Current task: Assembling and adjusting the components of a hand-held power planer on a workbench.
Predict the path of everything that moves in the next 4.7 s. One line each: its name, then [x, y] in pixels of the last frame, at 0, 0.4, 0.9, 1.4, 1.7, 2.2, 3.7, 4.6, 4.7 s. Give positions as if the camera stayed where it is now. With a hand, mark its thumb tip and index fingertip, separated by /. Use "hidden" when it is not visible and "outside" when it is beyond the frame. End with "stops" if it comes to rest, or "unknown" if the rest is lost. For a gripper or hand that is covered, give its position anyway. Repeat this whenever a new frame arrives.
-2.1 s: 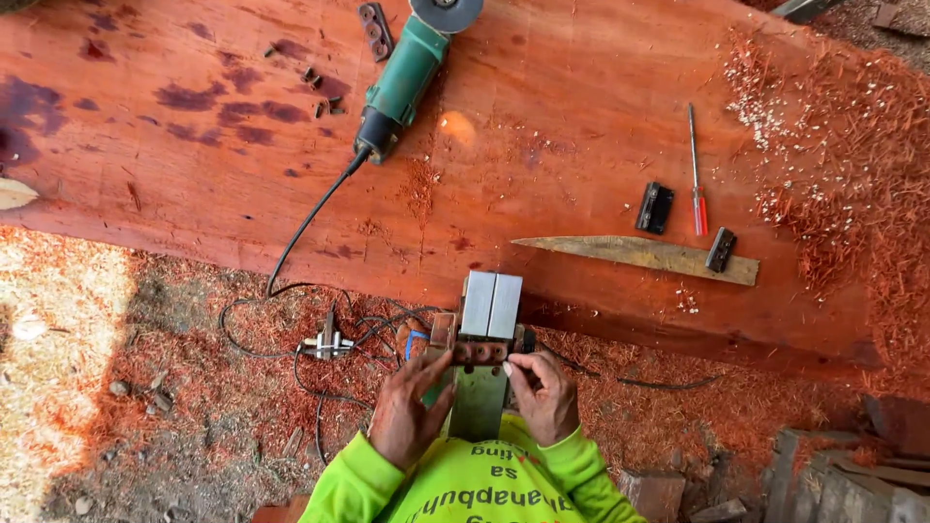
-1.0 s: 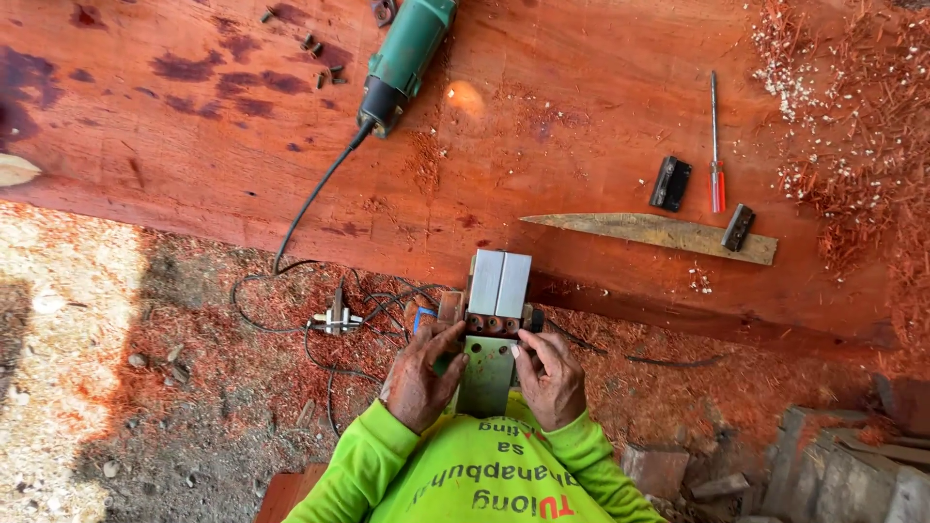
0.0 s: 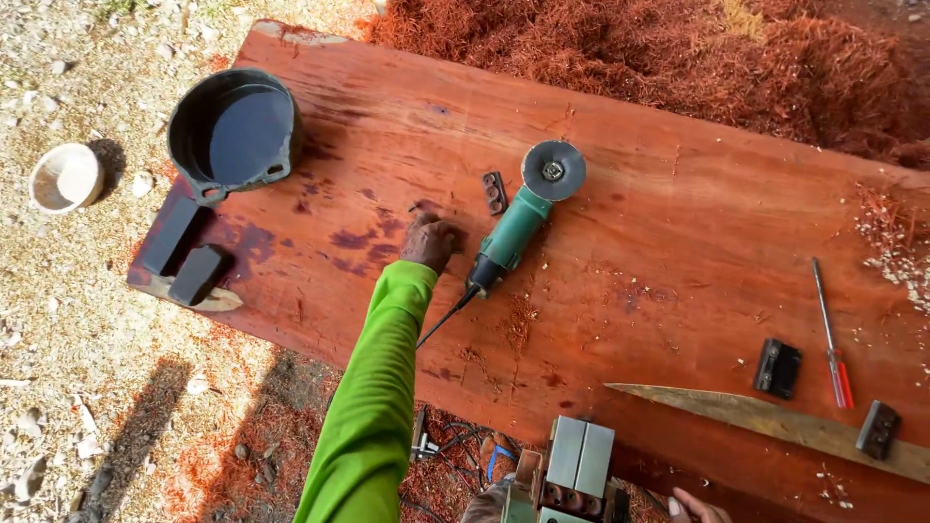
handful of small rusty bolts: hidden hidden hidden hidden [453, 309] outside hidden hidden hidden
left hand: [455, 240]/[460, 237] [454, 245]/[453, 239] [447, 246]/[444, 239] [428, 245]/[428, 231] [438, 311]/[448, 297] outside [549, 515]/[547, 498] [562, 509]/[556, 483] [564, 508]/[556, 483]
right hand: [673, 504]/[676, 489] [666, 509]/[665, 493] [671, 515]/[665, 494] [663, 503]/[663, 489] [637, 495]/[634, 481] outside outside/[614, 522] stops

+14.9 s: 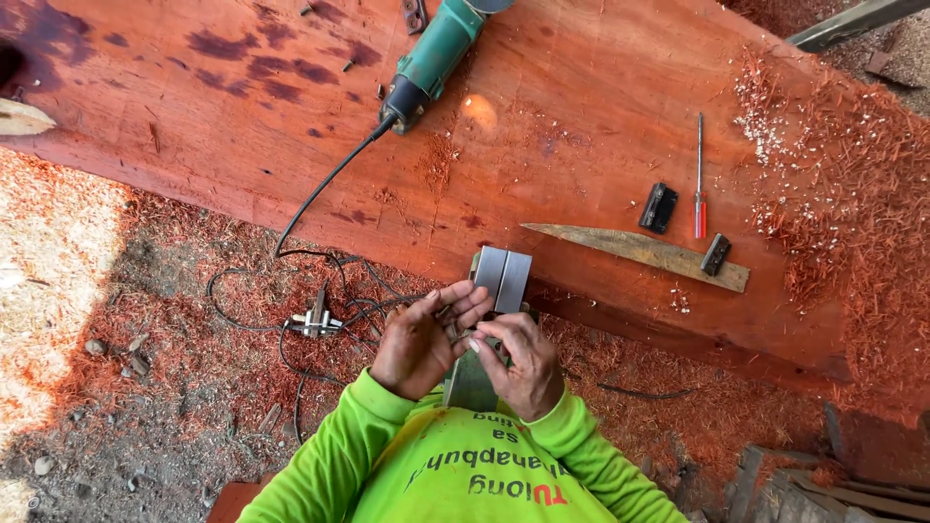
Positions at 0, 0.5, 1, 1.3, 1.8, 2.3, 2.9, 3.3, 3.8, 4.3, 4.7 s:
left hand: [433, 295]/[469, 283] [437, 316]/[450, 282] [440, 326]/[443, 309] [450, 328]/[453, 311] [451, 328]/[455, 311] [450, 328]/[455, 313] [447, 323]/[453, 310] [448, 322]/[454, 309] [447, 321]/[454, 307] [409, 319]/[420, 281] [407, 288]/[415, 277]
right hand: [477, 336]/[477, 324] [490, 326]/[489, 315] [483, 320]/[478, 315] [484, 319]/[478, 317] [474, 318]/[474, 316] [461, 312]/[488, 320] [464, 323]/[483, 319] stops

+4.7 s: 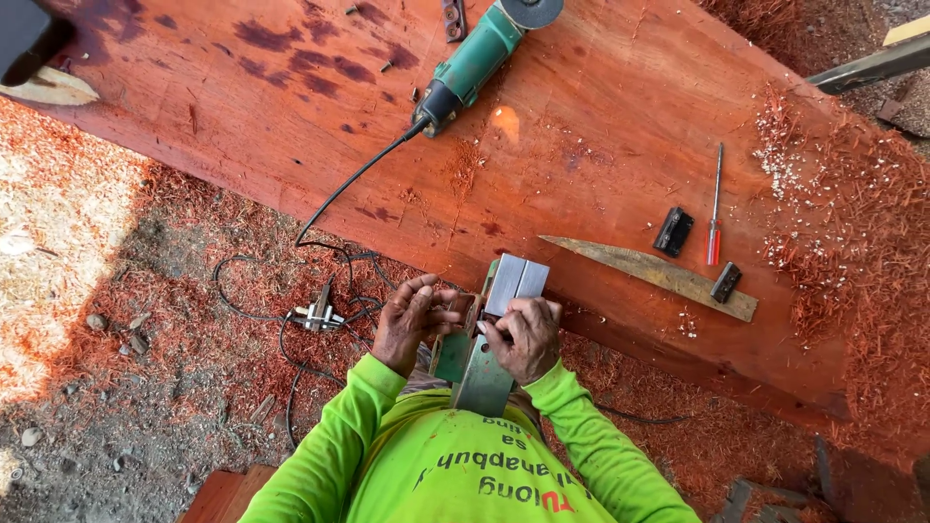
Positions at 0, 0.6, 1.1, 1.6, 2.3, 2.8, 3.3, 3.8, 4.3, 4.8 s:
left hand: [424, 290]/[432, 280] [442, 304]/[459, 282] [463, 306]/[469, 298] [467, 313]/[473, 302] [465, 310]/[467, 296] stops

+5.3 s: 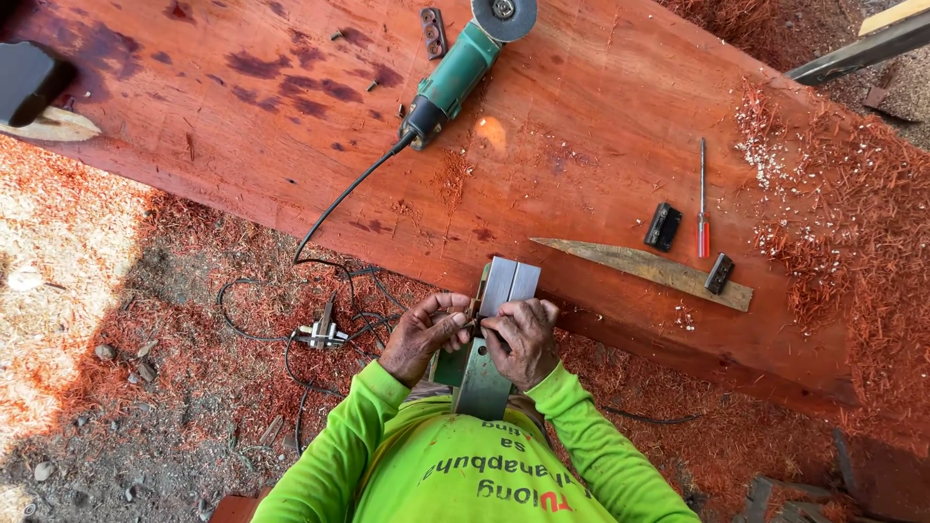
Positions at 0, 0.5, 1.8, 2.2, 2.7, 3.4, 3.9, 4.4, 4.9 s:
left hand: [462, 316]/[466, 302] [463, 317]/[467, 303] [457, 327]/[466, 310] [444, 317]/[452, 303] [426, 319]/[436, 305] [420, 315]/[429, 304] [418, 322]/[429, 308] [428, 328]/[438, 313] [405, 336]/[401, 308]
right hand: [482, 325]/[487, 324] [479, 322]/[485, 324] [487, 331]/[492, 331] [487, 327]/[493, 329] [485, 326]/[490, 329] [484, 329]/[488, 331] [482, 353]/[478, 332] [484, 346]/[482, 338] [499, 337]/[504, 331]

